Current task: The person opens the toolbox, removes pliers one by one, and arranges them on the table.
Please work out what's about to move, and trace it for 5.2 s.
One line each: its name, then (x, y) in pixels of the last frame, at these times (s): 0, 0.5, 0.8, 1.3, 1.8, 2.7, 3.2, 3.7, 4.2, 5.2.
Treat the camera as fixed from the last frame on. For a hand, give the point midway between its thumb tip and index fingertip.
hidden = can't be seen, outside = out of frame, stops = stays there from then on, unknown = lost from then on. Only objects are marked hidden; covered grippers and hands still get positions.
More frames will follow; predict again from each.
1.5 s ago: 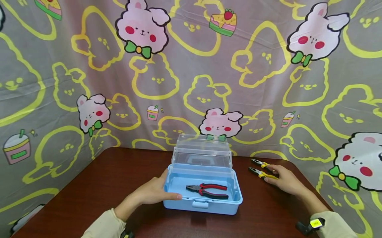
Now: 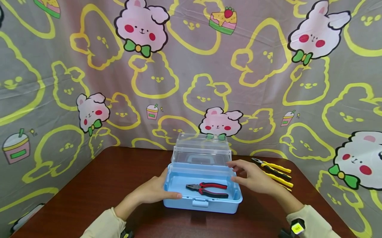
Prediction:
red and black pliers: (206, 189) (206, 189) (206, 189) (206, 189) (205, 188) (204, 189) (203, 190) (205, 187) (210, 184) (240, 180)
right hand: (228, 172) (219, 175) (213, 178) (206, 185) (202, 188) (206, 191) (203, 192) (208, 190) (213, 187) (245, 183)

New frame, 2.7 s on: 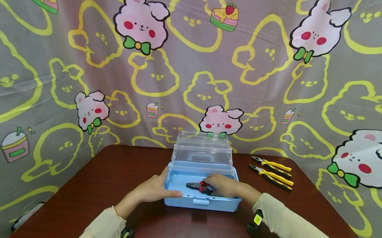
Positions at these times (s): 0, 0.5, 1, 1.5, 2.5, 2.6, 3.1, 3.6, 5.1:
red and black pliers: (205, 188) (203, 189) (206, 186) (210, 183) (241, 179) (244, 179) (256, 179) (260, 179) (264, 183)
right hand: (207, 190) (204, 191) (208, 189) (213, 186) (246, 182) (248, 182) (260, 183) (264, 183) (265, 188)

